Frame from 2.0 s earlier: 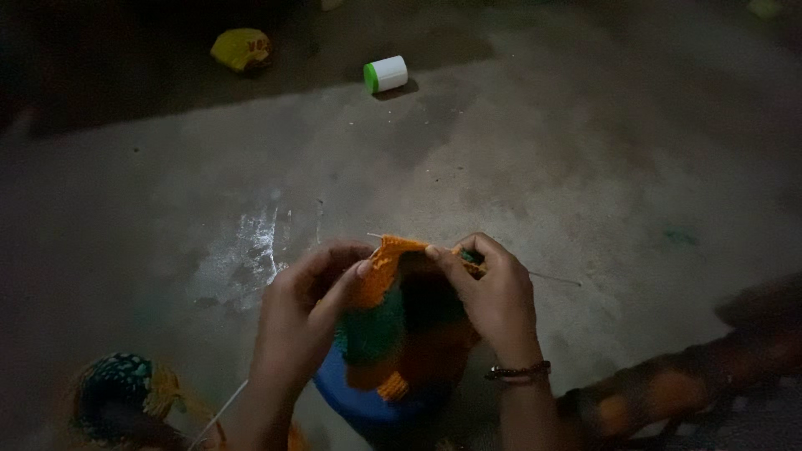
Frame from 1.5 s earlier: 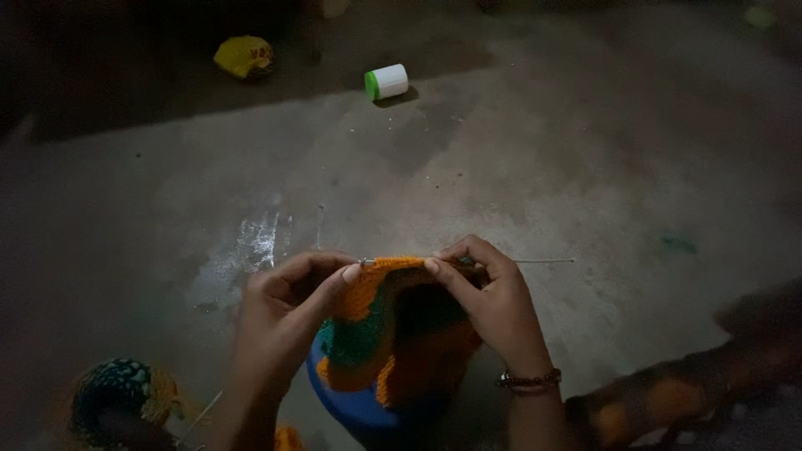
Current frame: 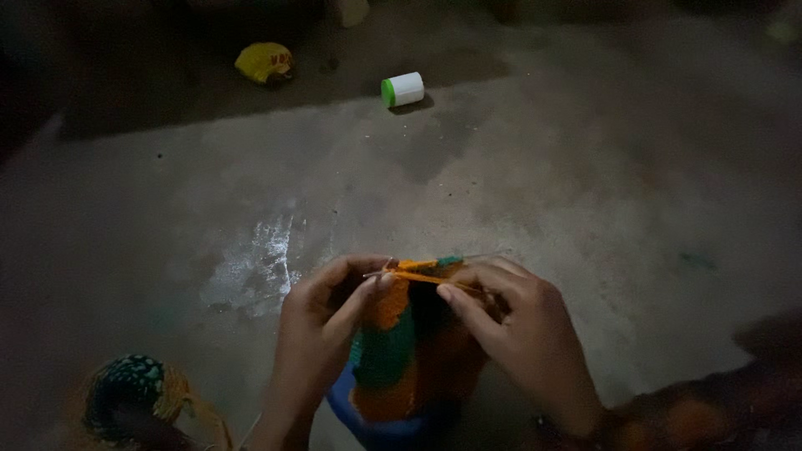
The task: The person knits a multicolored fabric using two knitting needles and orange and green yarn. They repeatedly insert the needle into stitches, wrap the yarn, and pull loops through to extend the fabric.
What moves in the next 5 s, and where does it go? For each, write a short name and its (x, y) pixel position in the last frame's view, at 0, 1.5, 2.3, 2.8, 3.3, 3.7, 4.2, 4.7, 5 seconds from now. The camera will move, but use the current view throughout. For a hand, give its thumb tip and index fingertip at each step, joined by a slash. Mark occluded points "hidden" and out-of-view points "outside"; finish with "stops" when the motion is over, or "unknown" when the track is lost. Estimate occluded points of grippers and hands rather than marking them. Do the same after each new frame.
orange and green knitted fabric: (407, 338) (413, 342) (415, 331) (413, 327) (409, 332) (418, 341) (423, 341) (417, 362) (430, 340)
metal knitting needle: (254, 423) (236, 388) (237, 422) (237, 445) (229, 426) (229, 354) (265, 390) (301, 425) (293, 414)
metal knitting needle: (439, 263) (481, 273) (487, 272) (478, 268) (474, 268) (499, 268) (472, 269) (522, 267) (473, 261)
left hand: (378, 285)/(385, 270) (375, 280)/(374, 277) (385, 277)/(396, 243) (371, 272)/(373, 258) (366, 269)/(367, 258) (379, 302)/(388, 285) (399, 281)/(409, 264) (431, 299)/(437, 286) (414, 286)/(421, 263)
right hand: (443, 285)/(449, 277) (435, 276)/(464, 288) (444, 262)/(458, 285) (446, 261)/(457, 279) (447, 270)/(447, 274) (450, 283)/(456, 284) (445, 276)/(440, 248) (418, 287)/(418, 291) (466, 299)/(458, 297)

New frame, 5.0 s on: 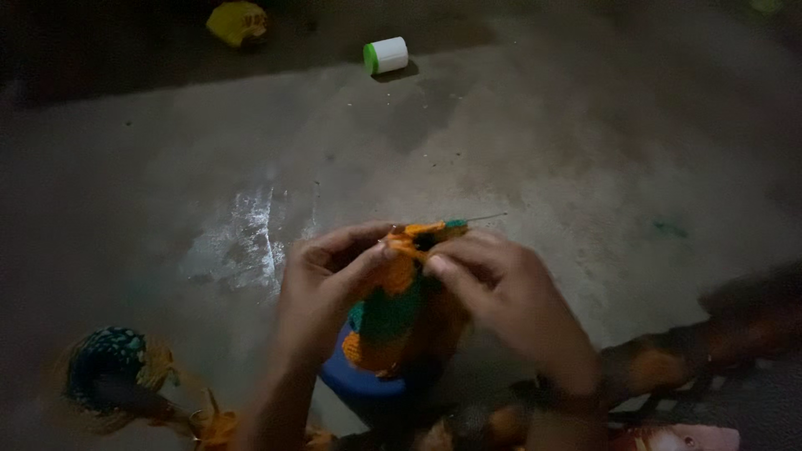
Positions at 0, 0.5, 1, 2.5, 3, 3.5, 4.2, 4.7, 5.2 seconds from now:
orange and green knitted fabric: (401, 303) (392, 313) (384, 291) (389, 302) (392, 312) (388, 316) (396, 307) (384, 309) (384, 293)
metal knitting needle: (264, 377) (247, 358) (229, 336) (206, 315) (378, 238) (262, 354) (227, 364) (200, 373) (226, 345)
metal knitting needle: (444, 225) (445, 237) (468, 242) (475, 228) (428, 233) (424, 233) (418, 233) (465, 237) (472, 244)
left hand: (384, 251)/(392, 229) (367, 256)/(385, 244) (354, 232)/(355, 210) (348, 251)/(349, 245) (368, 259)/(378, 243) (391, 264)/(396, 245) (367, 258)/(377, 243) (348, 248)/(351, 239) (347, 235)/(351, 217)
right hand: (435, 262)/(430, 262) (420, 243)/(446, 251) (411, 230)/(438, 246) (418, 239)/(435, 241) (411, 246)/(410, 227) (395, 238)/(394, 249) (409, 246)/(414, 223) (401, 245)/(439, 247) (408, 231)/(438, 244)

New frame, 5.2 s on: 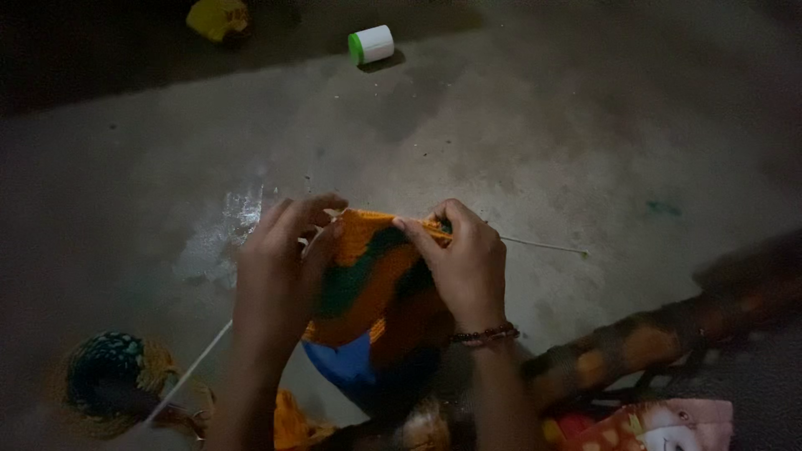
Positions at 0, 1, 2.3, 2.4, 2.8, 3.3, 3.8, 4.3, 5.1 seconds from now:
orange and green knitted fabric: (376, 283) (374, 284) (378, 293) (378, 293) (360, 308) (386, 296) (376, 302) (372, 279) (374, 274)
metal knitting needle: (215, 341) (328, 211) (350, 217) (358, 222) hidden hidden hidden (210, 322) (327, 211)
metal knitting needle: (464, 231) (445, 219) (413, 217) (416, 219) (431, 220) (418, 224) (428, 228) (450, 229) (430, 220)
left hand: (335, 226)/(339, 208) (319, 224)/(324, 221) (348, 235)/(357, 219) (356, 236)/(362, 221) (378, 253)/(383, 225) (365, 250)/(375, 231) (331, 245)/(350, 235) (322, 217)/(318, 212) (323, 218)/(330, 215)
right hand: (399, 220)/(430, 233) (411, 214)/(422, 220) (400, 239)/(408, 227) (403, 230)/(406, 232) (354, 261)/(366, 264) (407, 228)/(413, 197) (388, 233)/(418, 230) (388, 223)/(423, 236) (401, 212)/(415, 229)

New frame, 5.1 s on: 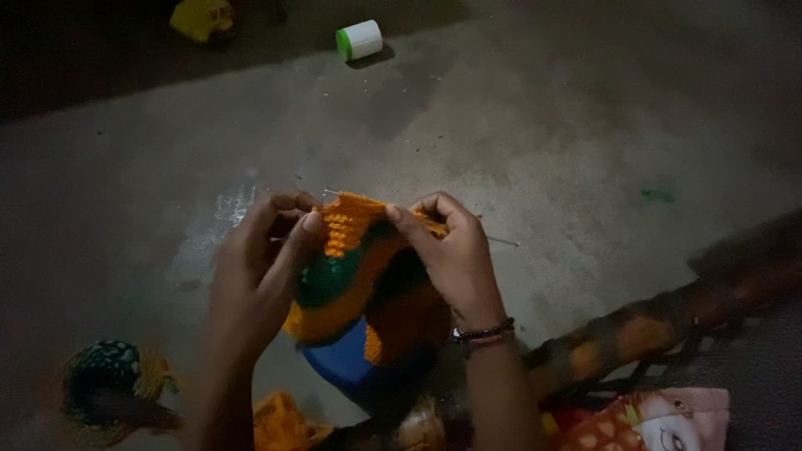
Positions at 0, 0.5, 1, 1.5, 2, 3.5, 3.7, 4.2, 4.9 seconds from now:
orange and green knitted fabric: (366, 273) (369, 286) (370, 290) (367, 294) (380, 313) (370, 286) (368, 283) (368, 273) (368, 291)
metal knitting needle: (316, 210) (153, 374) (146, 354) (337, 223) (250, 370) (190, 385) (191, 380) (172, 394) (152, 322)
metal knitting needle: (421, 217) (431, 212) (443, 210) (399, 222) hidden (445, 225) (437, 227) (428, 217) (445, 214)
left hand: (312, 218)/(320, 215) (309, 231)/(313, 223) (313, 255)/(322, 233) (329, 244)/(341, 227) (395, 262)/(400, 247) (326, 231)/(334, 201) (336, 235)/(340, 209) (319, 224)/(320, 210) (312, 261)/(313, 245)
right hand: (392, 209)/(407, 226) (394, 218)/(408, 221) (391, 227)/(408, 226) (377, 230)/(385, 208) (377, 234)/(381, 251) (392, 222)/(414, 236) (386, 222)/(409, 237) (397, 214)/(410, 232) (391, 235)/(397, 231)

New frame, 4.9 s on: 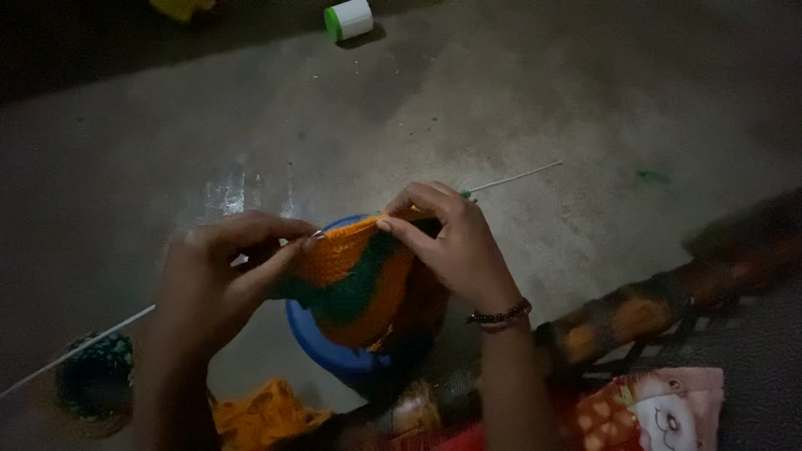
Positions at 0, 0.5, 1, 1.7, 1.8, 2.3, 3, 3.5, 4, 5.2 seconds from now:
orange and green knitted fabric: (361, 281) (361, 278) (366, 281) (367, 300) (357, 310) (372, 291) (355, 273) (351, 264) (356, 262) (363, 280)
metal knitting needle: (135, 316) (139, 310) (143, 332) (207, 356) (220, 362) (189, 370) (139, 382) (177, 361) hidden (119, 360)
metal knitting needle: (439, 200) (434, 207) (414, 210) (443, 209) (446, 209) (407, 214) (417, 207) (421, 212) (410, 203) (410, 204)
left hand: (302, 251)/(303, 234) (302, 239)/(305, 225) (312, 260)/(327, 234) (363, 252)/(365, 231) (359, 252)/(363, 243) (338, 253)/(349, 226) (289, 224)/(291, 220) (304, 203)/(292, 194) (291, 205)/(299, 204) (308, 258)/(320, 234)
right hand: (383, 223)/(390, 219) (384, 222)/(395, 224) (376, 230)/(382, 231) (371, 221)/(377, 238) (339, 237)/(352, 248) (385, 226)/(388, 195) (366, 219)/(419, 226) (367, 207)/(408, 221) (374, 199)/(396, 218) (372, 221)/(387, 218)

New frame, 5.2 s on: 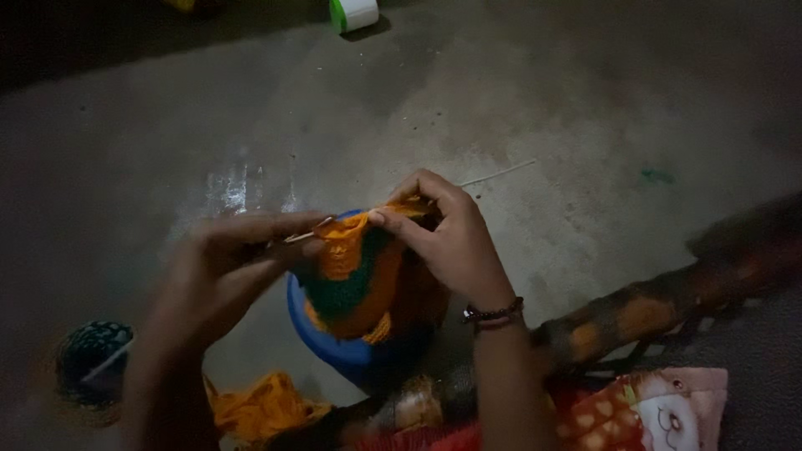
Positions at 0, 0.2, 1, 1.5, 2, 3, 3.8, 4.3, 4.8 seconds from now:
orange and green knitted fabric: (366, 276) (363, 280) (354, 291) (363, 289) (356, 263) (356, 254) (357, 268) (360, 279) (366, 284)
metal knitting needle: (120, 352) (328, 221) (332, 228) (334, 233) (176, 325) (311, 184) (123, 345) (121, 373) (343, 222)
metal knitting needle: (414, 199) (403, 204) (412, 203) (396, 214) (411, 201) (428, 200) (429, 198) (409, 209) (402, 212)
left hand: (310, 252)/(323, 229) (317, 246)/(325, 224) (330, 234)/(342, 222) (318, 249)/(343, 228) (297, 196)/(294, 193) (307, 203)/(305, 190) (287, 221)/(295, 214) (312, 251)/(322, 226) (340, 245)/(353, 214)
right hand: (376, 217)/(390, 213) (374, 214)/(375, 205) (350, 252)/(352, 254) (379, 229)/(388, 213) (377, 203)/(413, 219) (389, 193)/(405, 214) (380, 210)/(392, 201) (377, 220)/(384, 216) (384, 223)/(379, 224)

